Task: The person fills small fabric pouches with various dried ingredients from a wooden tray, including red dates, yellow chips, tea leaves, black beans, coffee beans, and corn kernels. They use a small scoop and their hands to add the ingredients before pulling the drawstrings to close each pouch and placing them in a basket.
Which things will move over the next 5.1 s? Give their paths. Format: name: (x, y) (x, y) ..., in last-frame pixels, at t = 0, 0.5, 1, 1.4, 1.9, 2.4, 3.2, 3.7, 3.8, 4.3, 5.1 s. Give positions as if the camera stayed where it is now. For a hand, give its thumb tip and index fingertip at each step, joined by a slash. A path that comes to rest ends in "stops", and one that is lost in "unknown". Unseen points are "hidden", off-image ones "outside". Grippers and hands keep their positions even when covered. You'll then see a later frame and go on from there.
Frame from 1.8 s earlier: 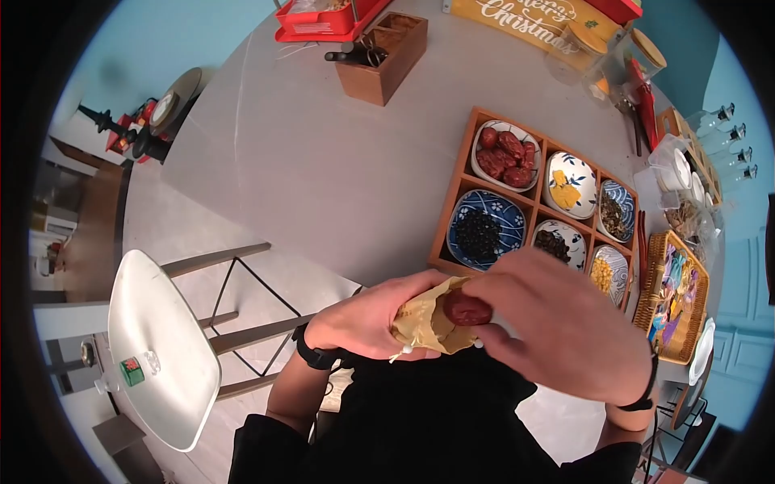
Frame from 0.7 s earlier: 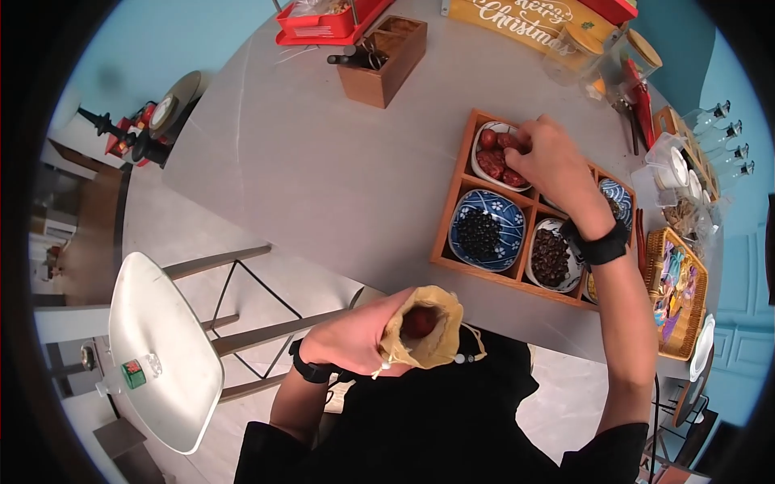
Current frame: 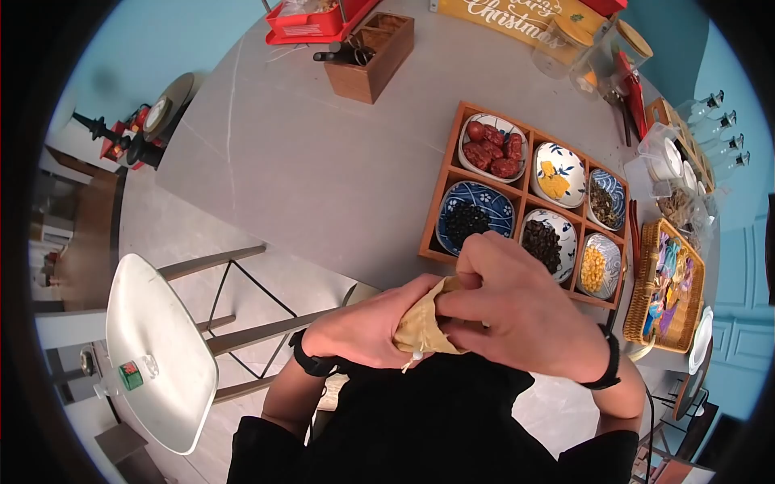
yellow drawstring pouch with tassel: (424, 322) (444, 328) (490, 318) (506, 316) (516, 317) (516, 370) (540, 355) (612, 362) (658, 349) (667, 308) (667, 306)
left hand: (427, 363)/(453, 296) (441, 363)/(471, 301) (492, 325)/(505, 303) (517, 310)/(525, 297) (499, 292)/(520, 289) (548, 352)/(552, 348) (566, 330)/(568, 343) (555, 328)/(572, 298) (524, 313)/(538, 288) (380, 234)/(390, 246) (383, 213)/(388, 233)
right hand: (458, 332)/(460, 318) (483, 332)/(474, 315) (524, 331)/(529, 316) (540, 329)/(538, 326) (567, 332)/(566, 309) (578, 323)/(586, 289) (531, 365)/(565, 341) (617, 371)/(631, 358) (658, 358)/(663, 352) (677, 298)/(680, 298) (614, 312)/(621, 302)

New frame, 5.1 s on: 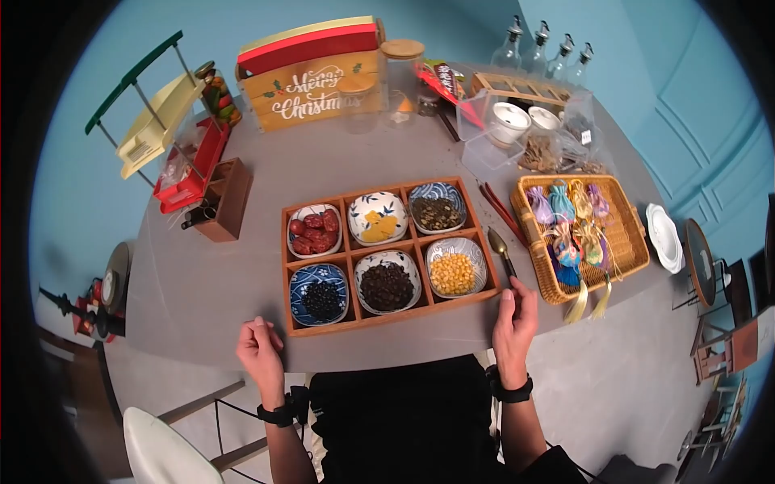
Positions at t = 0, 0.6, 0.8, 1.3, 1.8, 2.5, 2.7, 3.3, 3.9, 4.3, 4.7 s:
yellow drawstring pouch with tassel: (591, 244) (591, 244) (591, 244) (591, 244) (591, 244) (591, 244) (591, 244) (589, 243) (570, 299) (387, 360) (380, 339)
left hand: (257, 318)/(270, 330) (262, 316)/(275, 329) (261, 320)/(272, 331) (264, 318)/(274, 327) (288, 302)/(280, 276) (285, 294)/(276, 272) (284, 289)/(275, 269) (271, 291)/(274, 272) (277, 302)/(282, 282) (379, 353)/(366, 345) (368, 354)/(361, 340)
right hand: (503, 293)/(509, 279) (509, 296)/(509, 287) (509, 294)/(508, 285) (511, 296)/(512, 287) (494, 287)/(495, 278) (487, 292)/(491, 281) (482, 288)/(489, 273) (596, 236)/(602, 236) (558, 305)/(569, 278) (391, 364)/(385, 330) (383, 358)/(390, 335)

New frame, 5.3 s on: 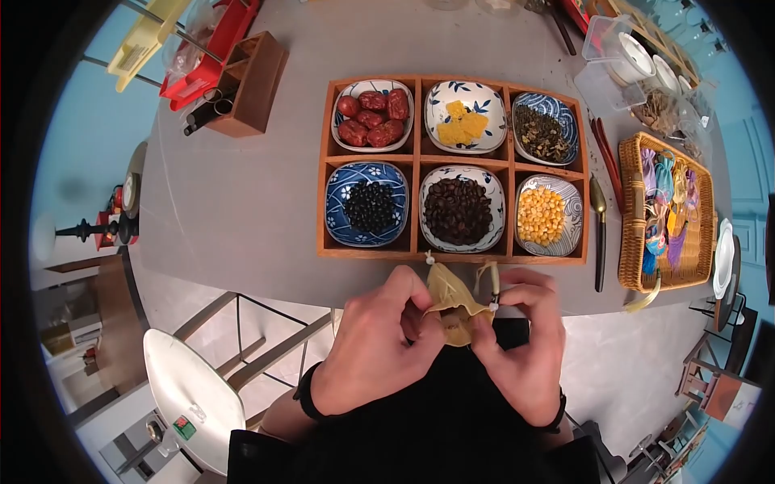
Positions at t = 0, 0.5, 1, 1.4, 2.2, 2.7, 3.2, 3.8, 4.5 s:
yellow drawstring pouch with tassel: (454, 305) (450, 318) (409, 325) (406, 335) (400, 331) (373, 316) (372, 318) (388, 314) (359, 320)
red date: hidden hidden hidden hidden hidden (364, 326) (363, 325) (355, 316) (346, 303)
red date: hidden hidden hidden (408, 320) (394, 314) (376, 308) (375, 305) (367, 217) (361, 99)
left hand: (433, 312)/(416, 304) (447, 356)/(440, 320) (427, 363)/(426, 284) (413, 360)/(420, 296) (405, 359)/(402, 293) (394, 345)/(384, 290) (397, 357)/(394, 280) (400, 336)/(406, 258) (344, 356)/(373, 263)
right hand: (482, 324)/(500, 322) (455, 349)/(469, 322) (437, 365)/(426, 327) (440, 371)/(418, 346) (454, 365)/(433, 344) unknown

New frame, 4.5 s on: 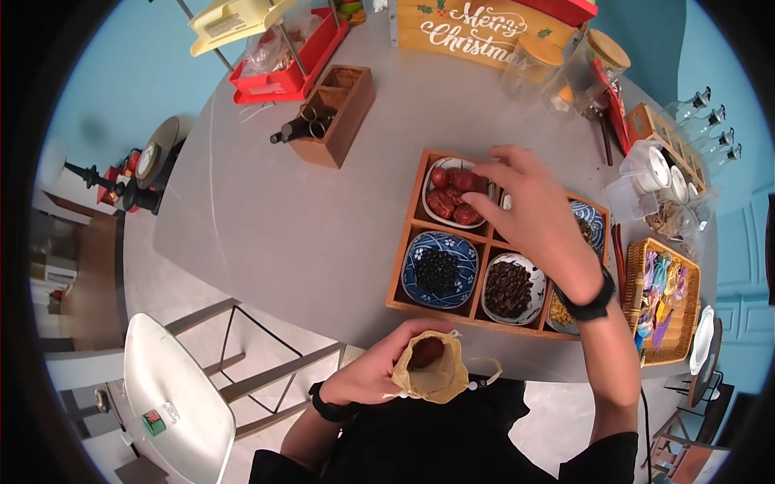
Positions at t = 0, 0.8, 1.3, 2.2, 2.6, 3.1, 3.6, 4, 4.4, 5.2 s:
yellow drawstring pouch with tassel: (432, 367) (418, 357) (427, 358) (522, 360) (604, 368) (649, 382) (365, 328) (308, 237) (270, 231) (294, 243)
cream drawstring pouch with red print: (645, 312) (645, 312) (645, 312) (645, 312) (645, 312) (645, 312) (645, 312) (645, 312) (645, 312) (606, 408)
red date: (425, 352) (476, 256) hidden hidden hidden hidden hidden hidden hidden hidden
left hand: (428, 395)/(444, 321) (421, 389)/(427, 328) (427, 389)/(440, 339) (509, 342)/(495, 343) (470, 331)/(477, 321) (394, 310)/(403, 305) (345, 338)/(343, 309) (311, 270)/(298, 230) (296, 258)/(276, 230) (515, 388)/(523, 378)
right hand: (479, 200)/(483, 179) (490, 272)/(501, 253) (490, 293)/(488, 241) (556, 365)/(552, 355) (629, 371)/(625, 359) (671, 388)/(667, 379) (550, 365)/(556, 342) (664, 365)/(663, 352) (669, 326)/(671, 324) (589, 427)/(614, 386)

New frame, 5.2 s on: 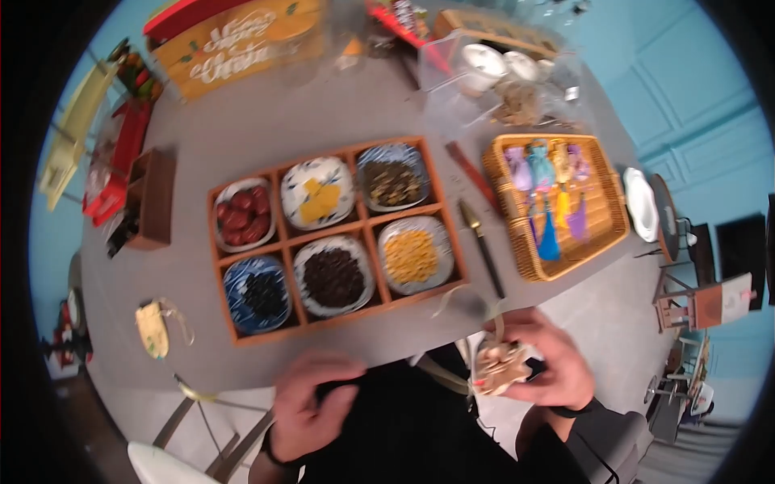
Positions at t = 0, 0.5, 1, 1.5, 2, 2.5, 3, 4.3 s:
cream drawstring pouch with red print: (500, 365) (338, 387) (334, 367) (331, 361) (330, 358) (327, 365) (327, 365) (335, 405)
left hand: (355, 387)/(353, 375) (333, 391)/(321, 385) (332, 380)/(317, 377) (319, 368)/(310, 372) (336, 382)/(329, 383) (309, 360)/(296, 353) (314, 365)/(299, 355) (356, 418)/(352, 387)
right hand: (496, 391)/(496, 336) (359, 404)/(340, 358) (360, 381)/(339, 346) (354, 393)/(334, 381) (350, 380)/(351, 359) (360, 383)/(350, 361) (347, 388)/(337, 357) (370, 435)/(342, 415)

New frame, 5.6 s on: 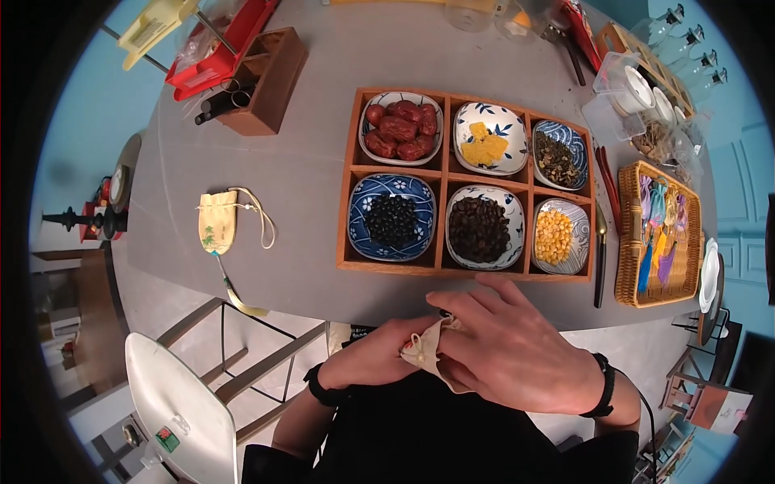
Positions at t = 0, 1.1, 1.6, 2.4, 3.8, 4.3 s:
cream drawstring pouch with red print: (434, 353) (425, 338) (432, 324) (432, 317) (421, 337) (420, 337)
bunch of yellow chips: hidden (451, 338) (462, 325) (474, 138) stops
bunch of yellow chips: hidden hidden (431, 313) (428, 310) hidden (427, 348)
left hand: (441, 365)/(453, 330) (426, 357)/(452, 320) (363, 283)/(436, 289) (360, 278)/(437, 281) (366, 293)/(439, 293) (369, 283)/(421, 303)
right hand: (455, 368)/(450, 348) (464, 352)/(458, 328) (479, 340)/(477, 309) (475, 320)/(470, 302) (441, 346)/(437, 321) (448, 357)/(445, 334)

